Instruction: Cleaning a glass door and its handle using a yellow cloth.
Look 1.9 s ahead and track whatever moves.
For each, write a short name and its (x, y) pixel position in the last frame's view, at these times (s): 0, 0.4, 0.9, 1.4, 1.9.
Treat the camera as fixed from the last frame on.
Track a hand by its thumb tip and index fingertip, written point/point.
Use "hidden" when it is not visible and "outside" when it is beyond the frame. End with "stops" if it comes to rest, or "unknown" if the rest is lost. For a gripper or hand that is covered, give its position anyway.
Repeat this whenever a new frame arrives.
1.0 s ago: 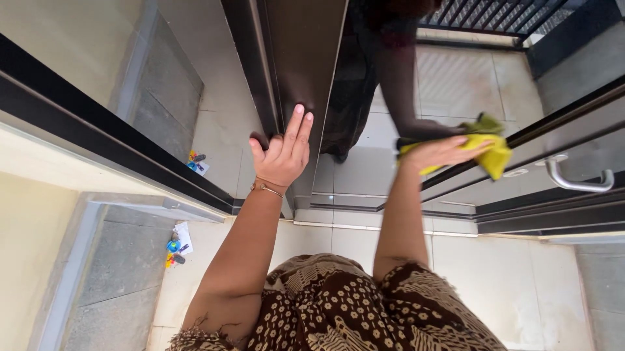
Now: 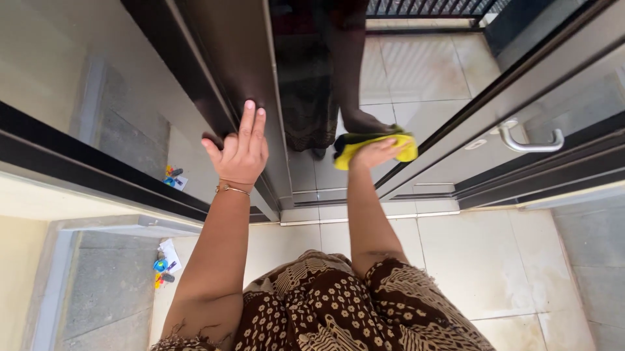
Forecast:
yellow cleaning cloth: (377, 149) (571, 39) (392, 161) (427, 150) (482, 133)
left hand: (250, 128)/(257, 107) (246, 127)/(251, 105) (243, 127)/(249, 107) (242, 126)/(247, 103) (293, 151)/(298, 127)
right hand: (398, 136)/(415, 138) (549, 42)/(599, 31) (429, 149)/(427, 145) unknown

